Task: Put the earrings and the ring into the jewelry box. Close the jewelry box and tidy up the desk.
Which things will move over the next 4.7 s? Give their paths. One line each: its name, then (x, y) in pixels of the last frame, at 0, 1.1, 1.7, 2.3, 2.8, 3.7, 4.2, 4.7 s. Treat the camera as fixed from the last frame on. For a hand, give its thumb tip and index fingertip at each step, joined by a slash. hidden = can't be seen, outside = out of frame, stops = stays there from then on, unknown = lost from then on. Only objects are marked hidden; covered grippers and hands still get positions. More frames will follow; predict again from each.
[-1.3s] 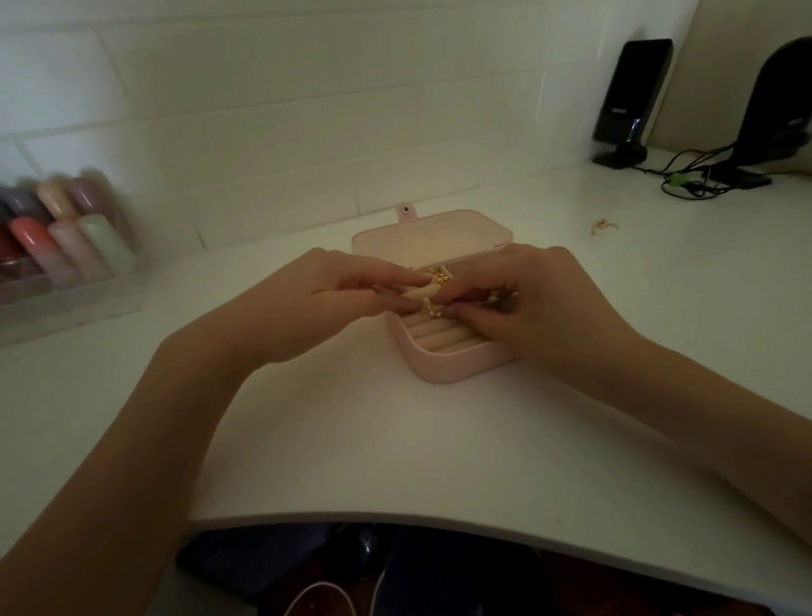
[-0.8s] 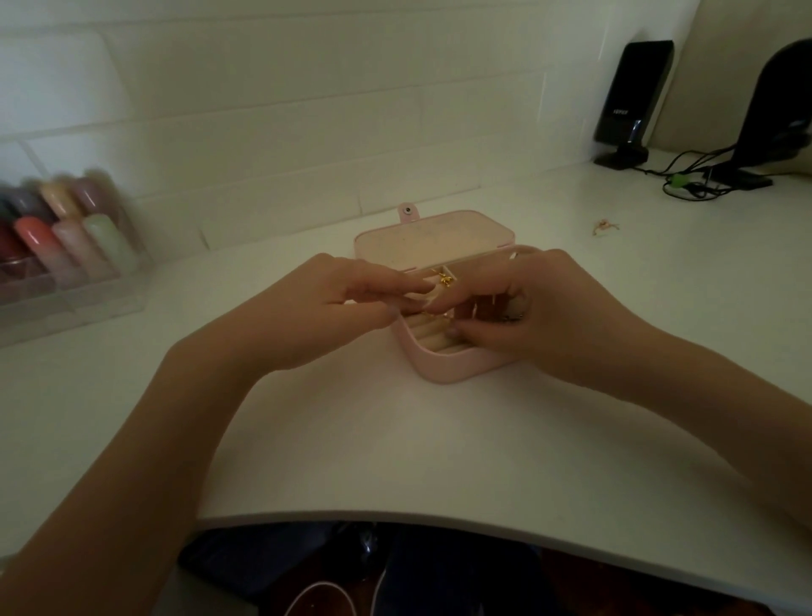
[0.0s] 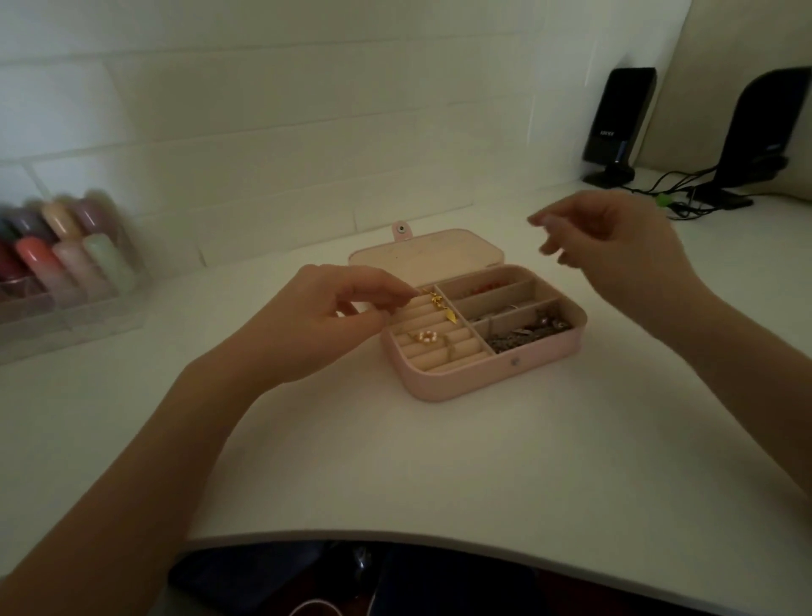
gold flower earring: hidden (535, 232) (467, 270) (468, 272) (450, 317) (441, 324) (442, 327) (445, 342)
left hand: (388, 311)/(426, 291) (449, 244)/(464, 228) (455, 273)/(459, 255) (447, 265)/(450, 245) (428, 312)/(439, 289) (430, 319)/(445, 305) (414, 309)/(451, 296) (414, 307)/(447, 263)
right hand: (544, 216)/(527, 219) (534, 231)/(525, 219) (473, 289)/(474, 267) (479, 272)/(469, 277) (454, 317)/(452, 314) (446, 337)/(441, 330) (445, 335)/(442, 327) (563, 196)/(525, 239)

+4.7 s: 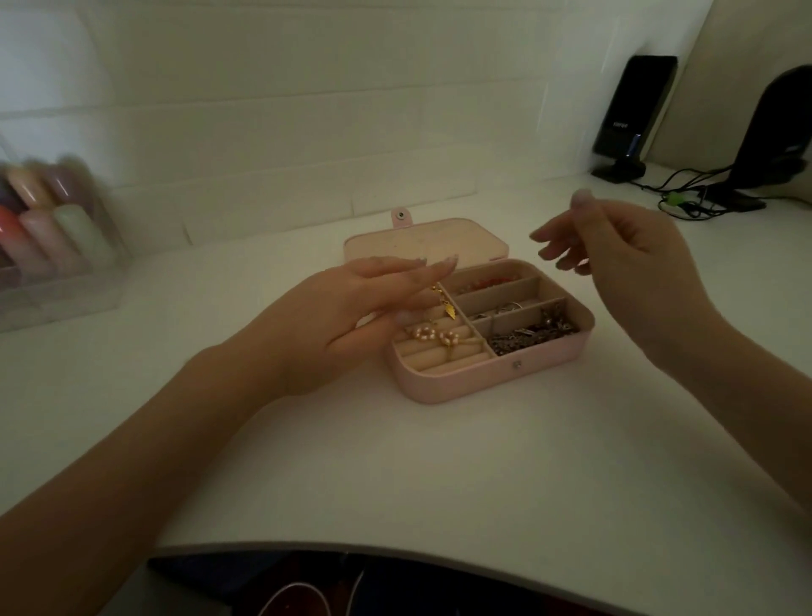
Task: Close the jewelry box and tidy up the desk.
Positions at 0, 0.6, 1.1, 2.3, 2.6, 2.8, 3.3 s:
pink jewelry box: (480, 333) (472, 328) (465, 331) (444, 292) (443, 291) (439, 285) (277, 249)
left hand: (412, 302)/(450, 254) (383, 278)/(350, 221) (358, 214)/(361, 172) (425, 339)/(414, 230) (421, 337)/(413, 229) (422, 328)/(400, 226) (270, 269)/(216, 227)
right hand: (580, 188)/(534, 233) (542, 255)/(519, 247) (608, 202)/(539, 220) (446, 346)/(449, 239) (449, 340)/(447, 243) (453, 341)/(447, 252) (290, 279)/(272, 218)

